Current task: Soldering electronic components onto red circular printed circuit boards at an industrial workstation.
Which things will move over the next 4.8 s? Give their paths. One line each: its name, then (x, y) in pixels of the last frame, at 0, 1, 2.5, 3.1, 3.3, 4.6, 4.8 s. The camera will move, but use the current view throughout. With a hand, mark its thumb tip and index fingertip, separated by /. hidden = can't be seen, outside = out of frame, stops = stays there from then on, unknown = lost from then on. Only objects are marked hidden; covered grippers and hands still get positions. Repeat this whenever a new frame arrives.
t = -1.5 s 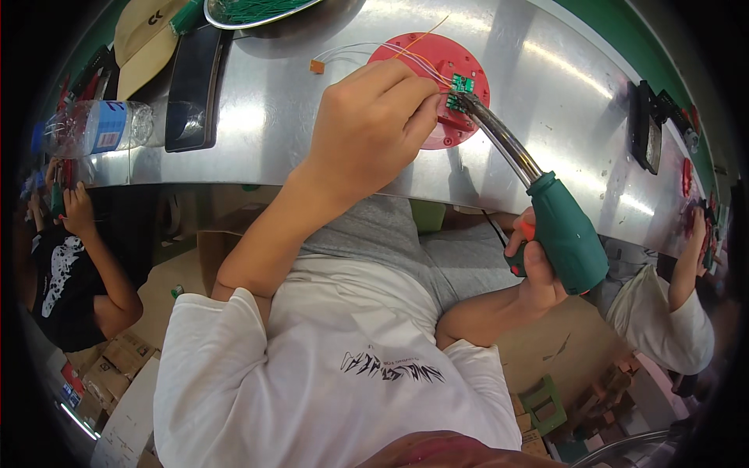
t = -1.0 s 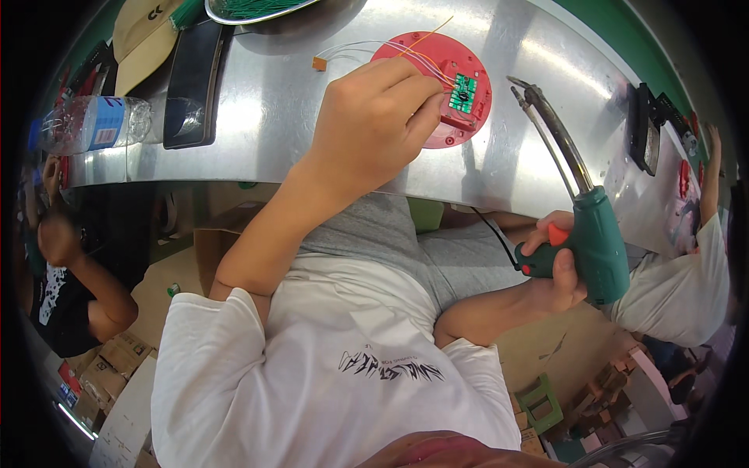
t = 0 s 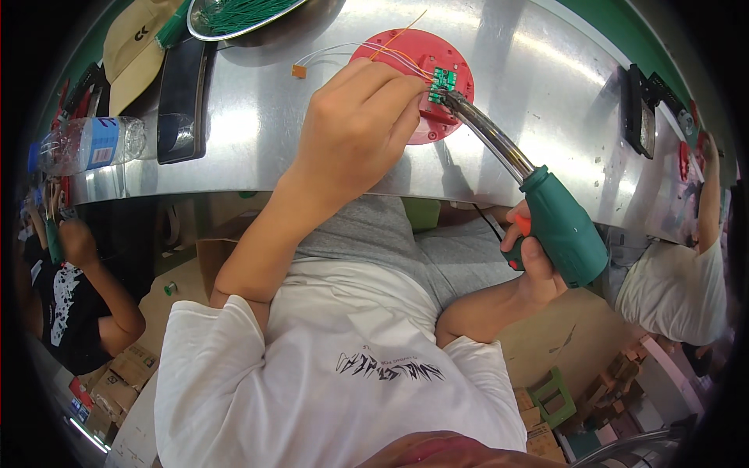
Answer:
green soldering gun: (559, 222) (608, 224) hidden hidden hidden (631, 192) (628, 188)
bunch of short green wires: (243, 13) (243, 13) (243, 13) (243, 13) (243, 13) outside outside
left hand: (413, 98)/(420, 86) (412, 98)/(420, 90) (452, 107)/(447, 68) (462, 115)/(456, 71) (462, 118)/(456, 72) outside outside
right hand: (530, 242)/(536, 195) (584, 235)/(587, 184) (628, 202)/(616, 178) (601, 142)/(581, 124) (599, 141)/(577, 123) (621, 189)/(606, 161) (618, 184)/(602, 158)

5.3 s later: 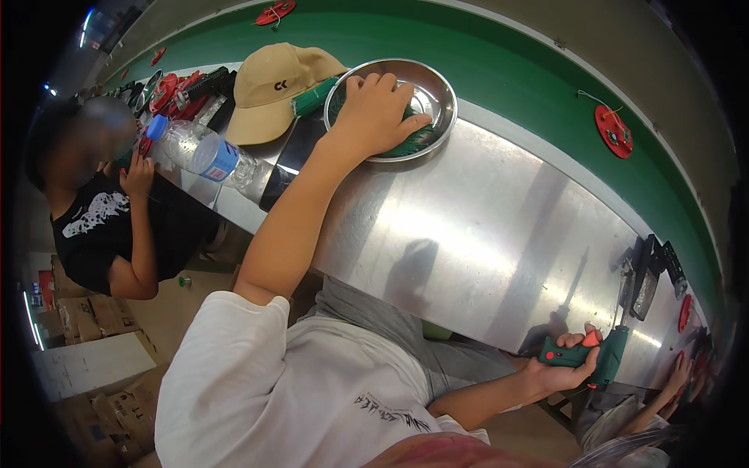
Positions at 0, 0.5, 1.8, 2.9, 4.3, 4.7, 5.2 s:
green soldering gun: (609, 353) (608, 350) (610, 330) (609, 330) (594, 324) (590, 320) (593, 316)
bunch of short green wires: (398, 129) (397, 137) (385, 137) (383, 130) (376, 124) (351, 117) (355, 114)
left hand: (425, 119)/(405, 98) (416, 115)/(404, 107) (397, 108)/(397, 97) (393, 101)/(382, 103) (384, 93)/(373, 92) (358, 90)/(359, 85) (360, 91)/(359, 87)
right hand: (599, 347)/(593, 325) (600, 343)/(593, 322) (599, 326)/(591, 307) (594, 326)/(585, 305) (578, 321)/(580, 305) (576, 312)/(577, 297) (579, 312)/(579, 298)

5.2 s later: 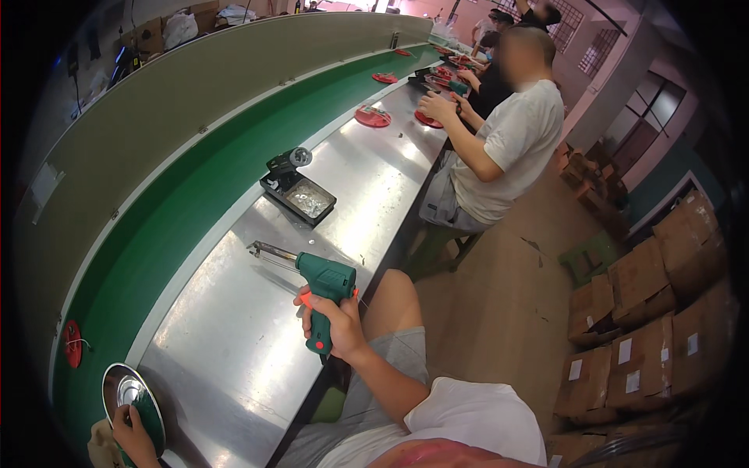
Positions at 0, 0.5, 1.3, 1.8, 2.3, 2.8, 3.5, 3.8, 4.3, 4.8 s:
green soldering gun: (324, 276) (326, 277) (327, 277) (327, 276) (328, 276) (325, 277) (321, 278) (341, 268) (337, 263) (335, 265)
left hand: (126, 406)/(123, 404) (128, 406)/(128, 407) (129, 419)/(126, 409) (129, 418)/(125, 410) (135, 420)/(124, 406) (137, 415)/(124, 404) (138, 422)/(123, 411) (149, 408)/(131, 397) (139, 400)/(123, 396) (103, 387)/(94, 380)

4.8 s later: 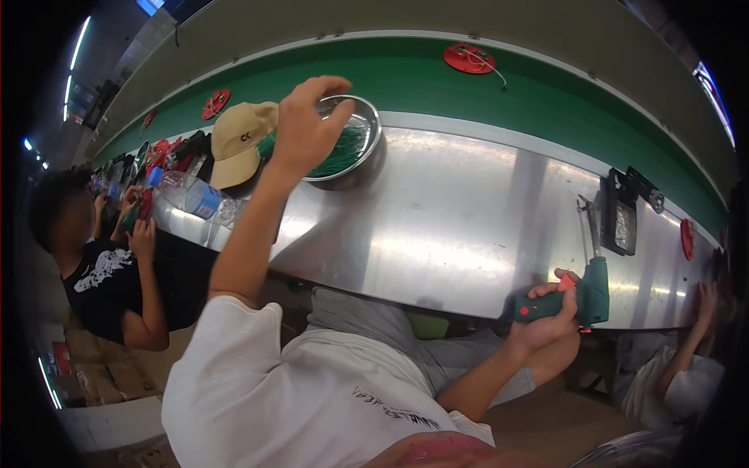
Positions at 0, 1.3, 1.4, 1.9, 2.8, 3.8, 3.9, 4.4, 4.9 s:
green soldering gun: (593, 289) (576, 277) (575, 275) (566, 270) (608, 295) (607, 297) (607, 296) (578, 289) (589, 288)
red round base with circuit board: (469, 58) (491, 101) (494, 139) (434, 229) (422, 224) (415, 221) stops
left hand: (341, 98)/(339, 86) (470, 87)/(471, 83) (460, 113)/(459, 106) (384, 205)/(399, 200) (424, 218)/(425, 211) (346, 125)/(344, 121) (344, 122)/(342, 118) (369, 149)/(372, 142) (338, 120)/(338, 113)
right hand: (577, 290)/(567, 270) (561, 272)/(551, 269) (560, 269)/(550, 266) (547, 268)/(541, 264) (592, 292)/(584, 276) (593, 293)/(585, 275) (593, 293)/(584, 275) (556, 297)/(561, 269) (567, 295)/(565, 269)

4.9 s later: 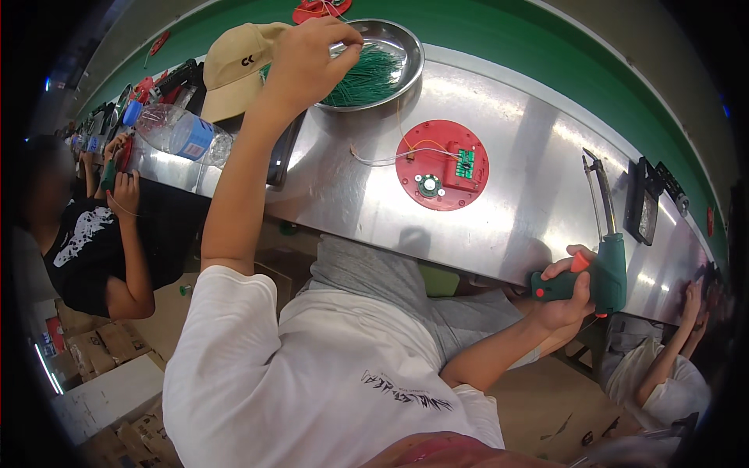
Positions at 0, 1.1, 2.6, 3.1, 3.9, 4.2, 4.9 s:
green soldering gun: (609, 271) (603, 276) (552, 271) (545, 271) (570, 281) (572, 282) (609, 272)
red round base with circuit board: (442, 165) (442, 165) (442, 165) (442, 165) (442, 165) (442, 165) (428, 174)
left hand: (354, 44)/(355, 37) (389, 83)/(389, 75) (444, 169)/(444, 162) (443, 172)/(451, 163) (443, 172)/(453, 163) (445, 172)/(455, 162) (442, 177)/(448, 159)
right hand: (587, 274)/(586, 247) (579, 278)/(584, 247) (527, 282)/(536, 248) (519, 283)/(524, 256) (542, 291)/(557, 253) (546, 289)/(563, 253) (598, 275)/(585, 246)

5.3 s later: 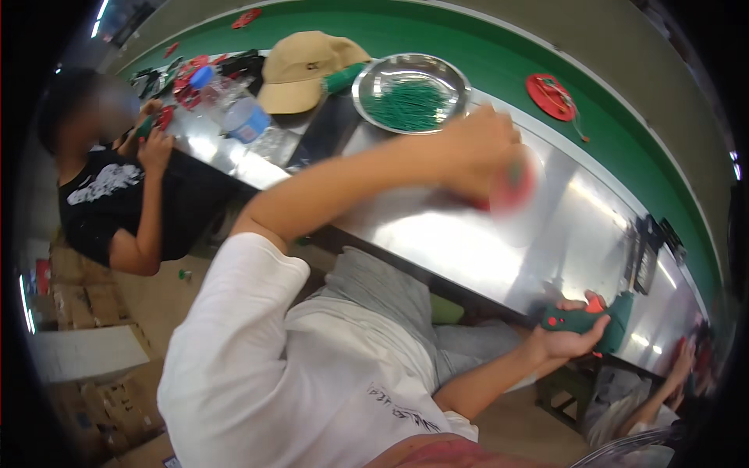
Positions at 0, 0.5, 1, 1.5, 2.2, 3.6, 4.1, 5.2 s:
green soldering gun: (614, 321) (610, 323) (610, 324) (616, 316) (616, 314) (544, 291) stops
red round base with circuit board: (501, 179) (521, 62) stops
red round base with circuit board: (550, 96) (572, 113) (553, 163) (459, 196) stops
left hand: (496, 183)/(508, 165) (561, 107)/(573, 93) (531, 148)/(534, 142) (423, 165)/(445, 169) (412, 92)/(414, 86) (457, 196)/(457, 190) (458, 196)/(455, 192) unknown
right hand: (607, 319)/(594, 291) (604, 321)/(596, 294) (605, 321)/(596, 294) (608, 312)/(595, 287) (609, 312)/(594, 286) (517, 302)/(528, 275) (527, 300)/(537, 270) (520, 304)/(534, 273)

